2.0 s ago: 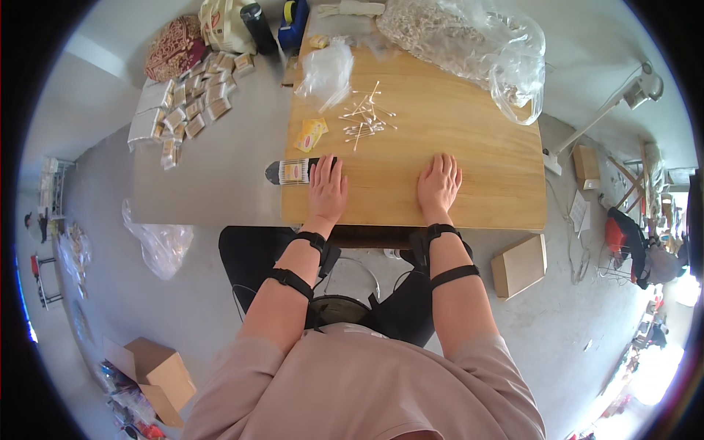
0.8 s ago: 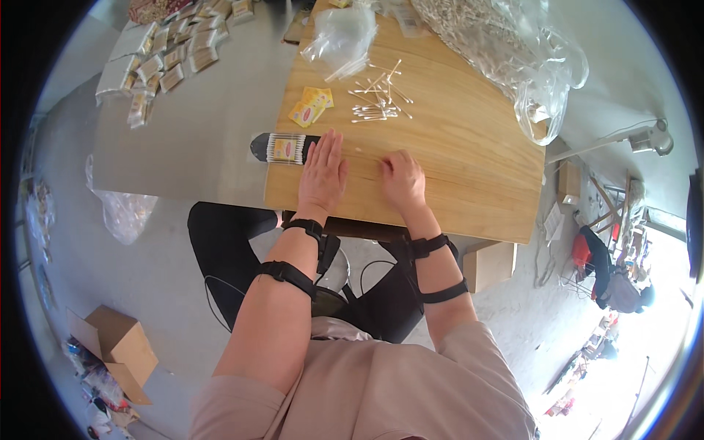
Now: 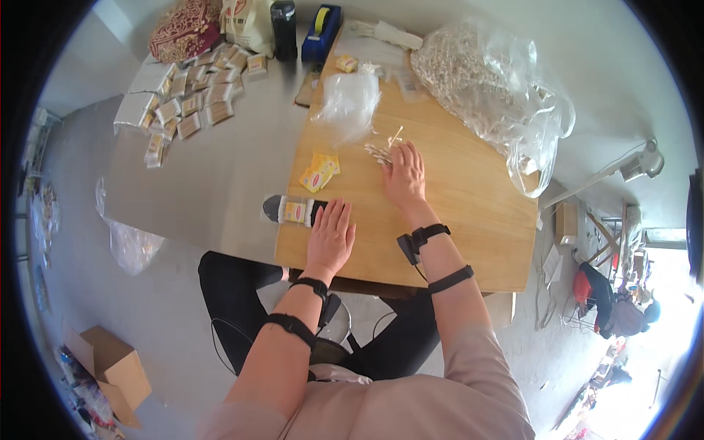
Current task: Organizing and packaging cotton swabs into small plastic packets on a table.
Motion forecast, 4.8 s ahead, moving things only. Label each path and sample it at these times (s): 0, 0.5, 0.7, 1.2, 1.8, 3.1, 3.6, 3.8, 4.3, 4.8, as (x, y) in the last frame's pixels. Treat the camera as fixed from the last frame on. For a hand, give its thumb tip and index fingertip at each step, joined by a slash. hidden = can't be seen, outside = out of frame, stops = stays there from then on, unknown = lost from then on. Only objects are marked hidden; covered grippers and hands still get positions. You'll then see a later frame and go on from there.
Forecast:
white folded tissue: (398, 35) (398, 35) (390, 35) (413, 71) (354, 164) (511, 253) (337, 169) (342, 198) (345, 244) (343, 156)
left hand: (351, 227)/(347, 203) (355, 244)/(346, 213) (355, 252)/(346, 220) (352, 238)/(345, 210) (329, 186)/(329, 162) stops
right hand: (386, 166)/(393, 147) (405, 59)/(401, 57) (399, 49)/(397, 47) (425, 83)/(423, 71) (370, 184)/(361, 165) (500, 266)/(510, 254) (349, 189)/(336, 174) (356, 214)/(340, 202) (367, 256)/(351, 247) (358, 171)/(344, 161)

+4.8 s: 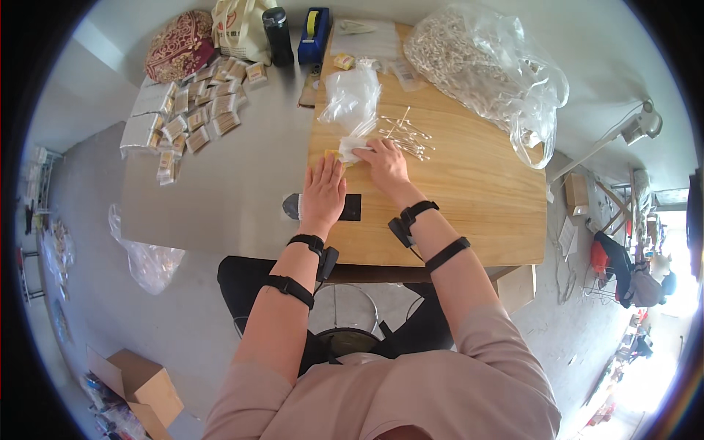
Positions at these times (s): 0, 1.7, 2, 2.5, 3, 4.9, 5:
white folded tissue: (353, 148) (388, 204) (396, 9) (387, 21) hidden hidden hidden
bunch of wooden cotton swabs: (407, 137) (407, 137) (407, 137) (407, 137) (385, 214) (377, 218) (378, 220)
left hand: (342, 180)/(338, 159) (344, 211)/(335, 190) stops
right hand: (369, 161)/(355, 153) (389, 212)/(386, 202) (391, 52)/(392, 48) (410, 173)/(410, 157) (396, 216)/(396, 204) (383, 225)/(387, 210) (383, 224)/(387, 210)

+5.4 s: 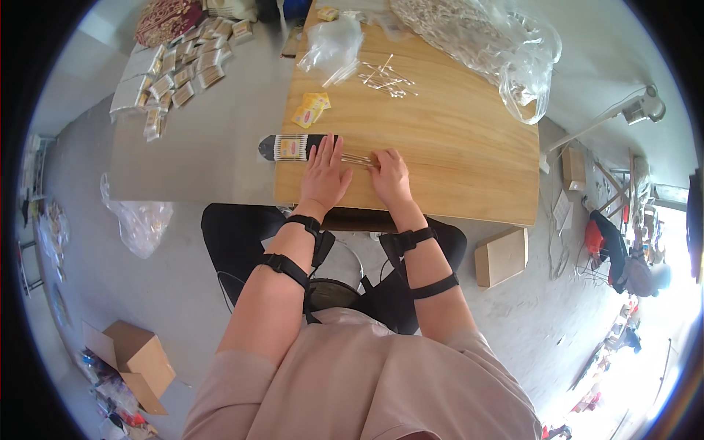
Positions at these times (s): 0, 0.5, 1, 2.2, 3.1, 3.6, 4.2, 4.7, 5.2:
bunch of wooden cotton swabs: (356, 161) (353, 153) (347, 151) stops
right hand: (369, 167)/(372, 155) (364, 162)/(363, 156) (388, 107)/(393, 103) (364, 152)/(365, 150) (372, 130)/(378, 131) (367, 158)/(370, 155) (365, 141)/(365, 139) (382, 117)/(388, 118) (378, 136)/(382, 133)

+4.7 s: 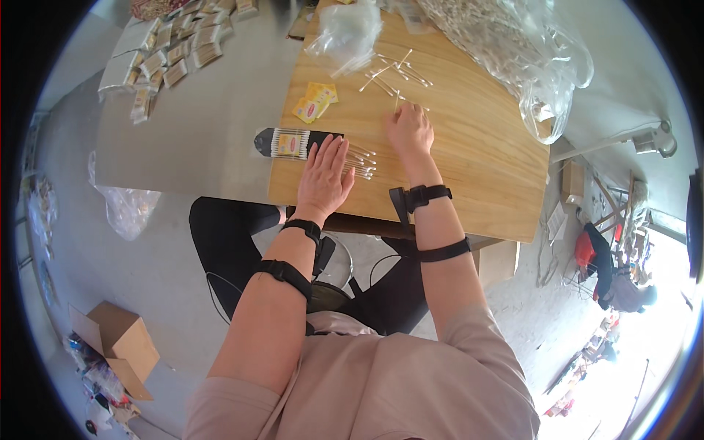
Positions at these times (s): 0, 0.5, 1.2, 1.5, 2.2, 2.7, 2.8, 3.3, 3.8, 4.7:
right hand: (392, 115)/(398, 117) (385, 136)/(390, 133) (365, 137)/(366, 132) (352, 94)/(356, 89) (373, 137)/(370, 130) (365, 157)/(365, 152) (363, 158)/(364, 154) (360, 157)/(363, 155) (370, 146)/(373, 143) (355, 170)/(368, 141)

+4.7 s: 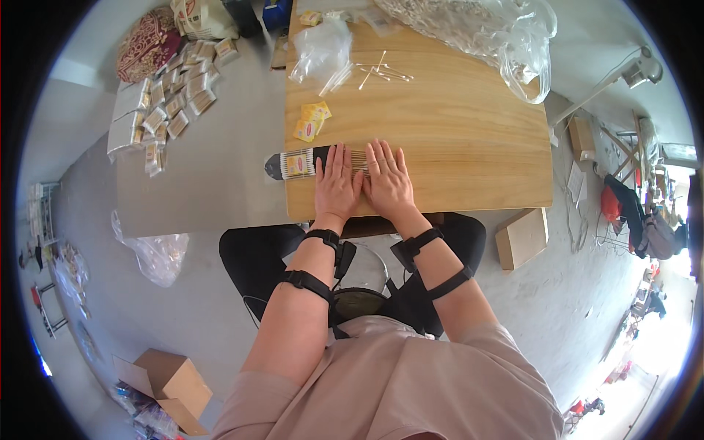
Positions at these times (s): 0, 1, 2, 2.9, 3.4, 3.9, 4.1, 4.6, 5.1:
right hand: (366, 175)/(371, 145) (370, 167)/(372, 164) (370, 163)/(377, 158) (363, 176)/(366, 146) (367, 173)/(368, 146) (374, 148)/(376, 146) (372, 145)/(376, 144) (371, 149)/(374, 148) (368, 183)/(365, 156)

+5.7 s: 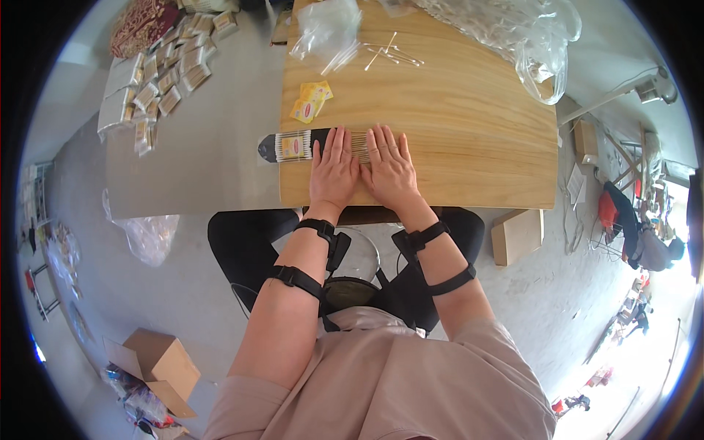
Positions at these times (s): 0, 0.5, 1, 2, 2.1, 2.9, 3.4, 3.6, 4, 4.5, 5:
right hand: (365, 164)/(372, 131) (358, 161)/(368, 132) (354, 162)/(361, 133) (352, 162)/(360, 132) (353, 161)/(360, 132) (378, 166)/(368, 162) (379, 166)/(369, 159) (380, 165)/(370, 155) (379, 164)/(369, 150) (374, 162)/(368, 150) (372, 160)/(368, 146)

